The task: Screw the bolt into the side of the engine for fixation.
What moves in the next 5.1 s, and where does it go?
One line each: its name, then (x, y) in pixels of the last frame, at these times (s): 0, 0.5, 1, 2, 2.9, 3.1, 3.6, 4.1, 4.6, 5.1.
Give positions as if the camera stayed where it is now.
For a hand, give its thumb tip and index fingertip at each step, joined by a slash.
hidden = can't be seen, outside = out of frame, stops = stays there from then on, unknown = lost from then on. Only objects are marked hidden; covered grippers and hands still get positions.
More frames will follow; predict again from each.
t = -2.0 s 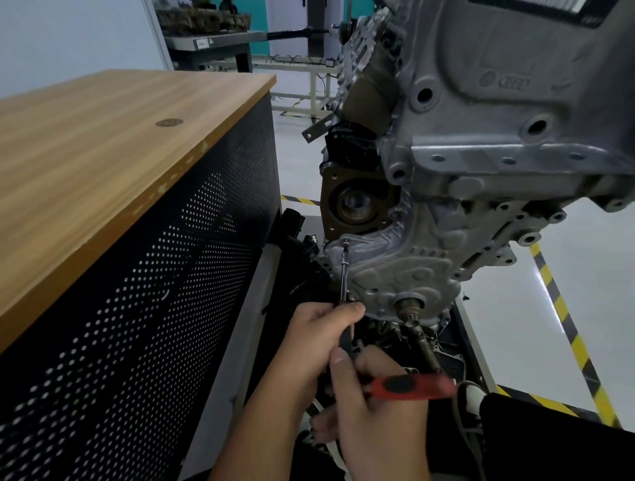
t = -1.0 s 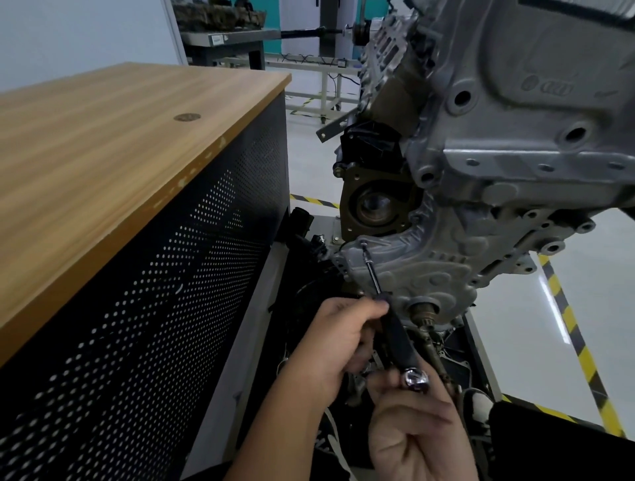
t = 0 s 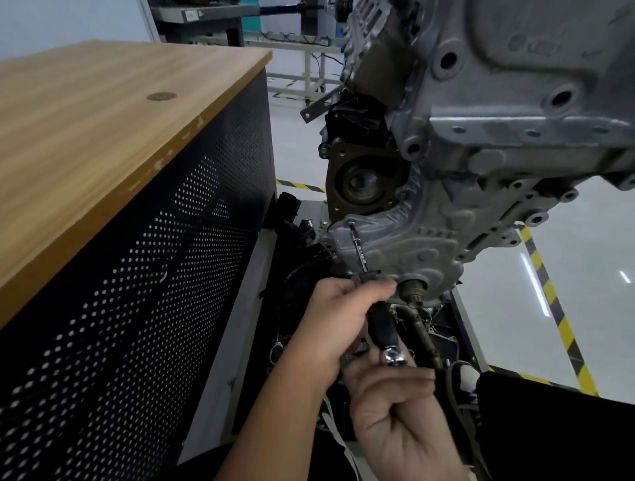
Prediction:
red-handled ratchet wrench with black socket extension: (387, 339) (357, 345) (364, 343) (360, 345) (355, 344) (364, 346) (353, 347) (349, 344) (339, 340) (336, 337)
left hand: (391, 284)/(377, 314) (379, 282)/(364, 309) (372, 275)/(365, 312) (377, 283)/(368, 314) (380, 282)/(365, 310) (384, 283)/(367, 306) (370, 282)/(356, 311) (382, 291)/(373, 303) (368, 300)/(361, 307) (366, 282)/(357, 302)
right hand: (394, 323)/(369, 333) (368, 328)/(343, 345) (385, 321)/(368, 348) (359, 337)/(359, 360) (369, 333)/(367, 352) (368, 332)/(364, 357) (350, 330)/(344, 362) (422, 331)/(440, 340) (334, 373)/(361, 388) (354, 367)/(368, 374)

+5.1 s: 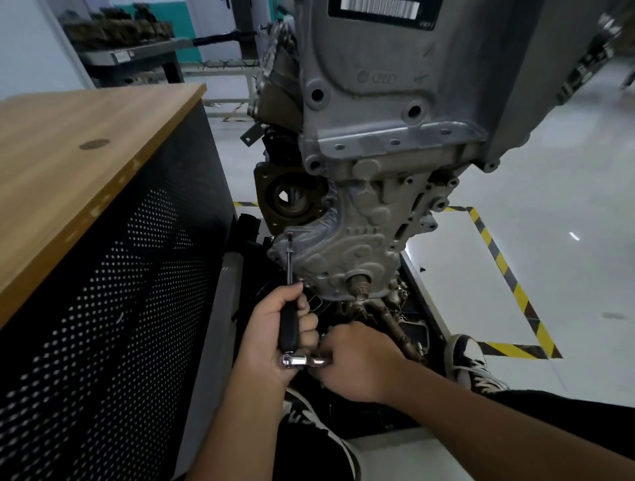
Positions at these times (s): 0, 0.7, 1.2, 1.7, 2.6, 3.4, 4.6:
red-handled ratchet wrench with black socket extension: (289, 341) (299, 341) (319, 346) (404, 377) (473, 354) (522, 325) (534, 345)
small metal bolt: hidden hidden hidden hidden (402, 347) (407, 259) (409, 274)
left hand: (307, 286)/(302, 305) (316, 289)/(303, 309) (307, 264)/(316, 292) (337, 267)/(362, 307) (413, 316)/(409, 317) (407, 253)/(416, 255) (409, 266)/(421, 265)
right hand: (310, 365)/(325, 369) (305, 367)/(336, 374) (338, 373)/(383, 373) (428, 430)/(405, 361) (454, 336)/(446, 332) (525, 343)/(513, 327) (496, 355)/(512, 331)

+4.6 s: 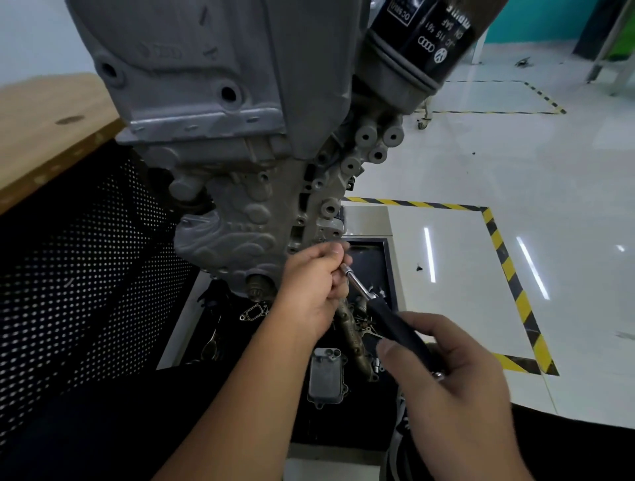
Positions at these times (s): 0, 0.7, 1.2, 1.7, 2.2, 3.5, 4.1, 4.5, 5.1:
red-handled ratchet wrench with black socket extension: (409, 340) (362, 347) (360, 331) (358, 316) (349, 320) (356, 320) (324, 338) (201, 342) hidden
small metal bolt: (339, 262) (340, 244) (337, 237) (336, 238) (337, 239) (338, 242) (299, 304) hidden hidden
left hand: (341, 253)/(351, 252) (342, 242)/(344, 245) (336, 235)/(346, 250) (339, 240)/(356, 244) (341, 238)/(347, 247) (342, 241)/(345, 247) (296, 297)/(303, 278) (196, 317)/(198, 306) unknown
right hand: (373, 347)/(384, 322) (331, 360)/(346, 328) (335, 327)/(348, 310) (337, 317)/(346, 303) (317, 327)/(327, 327) (336, 341)/(340, 343) (309, 373)/(312, 385) (189, 380)/(195, 382) unknown

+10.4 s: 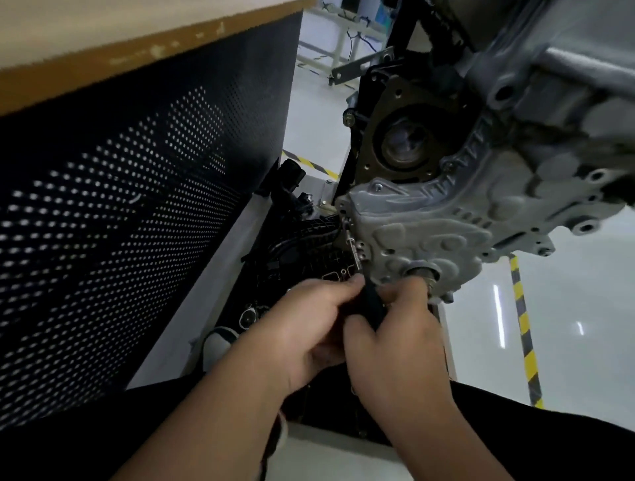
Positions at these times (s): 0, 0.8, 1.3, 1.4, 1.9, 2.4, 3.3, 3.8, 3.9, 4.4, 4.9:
red-handled ratchet wrench with black socket extension: (371, 305) (363, 337) (350, 340) (356, 341) (363, 339) (359, 341) (366, 323) (354, 331) (357, 332) stops
small metal bolt: (347, 224) (351, 222) (347, 224) (350, 224) (360, 228) (360, 229) (359, 225) (357, 227) stops
left hand: (368, 278)/(385, 307) (358, 276)/(361, 302) (359, 273)/(346, 298) (363, 274)/(348, 299) (365, 273)/(367, 300) (369, 280)/(365, 316) (362, 271)/(371, 302) (363, 276)/(365, 298) (365, 278)/(362, 300) (354, 282)/(354, 297) (345, 280)/(357, 288)
right hand: (353, 314)/(378, 304) (394, 359)/(395, 361) (369, 386)/(390, 355) (402, 381)/(428, 354) (389, 338)/(380, 344) (366, 342)/(364, 344) (405, 334)/(372, 326) (384, 343)/(366, 343) (358, 343)/(361, 346) (348, 349)/(352, 352) (369, 336)/(381, 341)

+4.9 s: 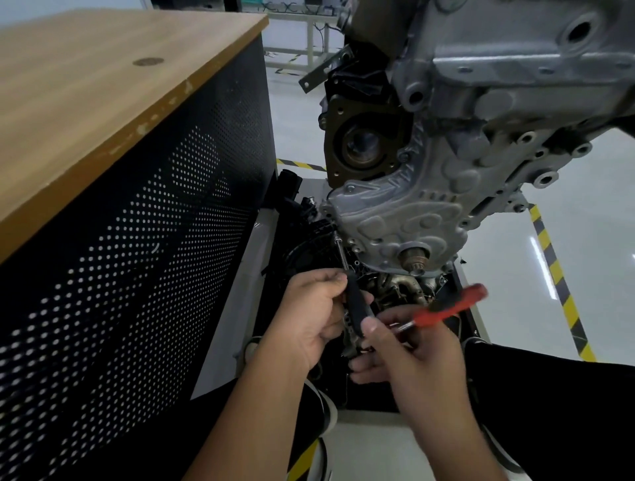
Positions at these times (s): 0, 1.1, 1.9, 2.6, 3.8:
left hand: (343, 277)/(354, 282) (350, 273)/(357, 281) (358, 270)/(364, 277) (347, 273)/(350, 274) (355, 261)/(363, 277)
right hand: (364, 322)/(374, 324) (357, 316)/(358, 334) (371, 322)/(355, 332) (360, 311)/(349, 333) (362, 320)/(364, 328)

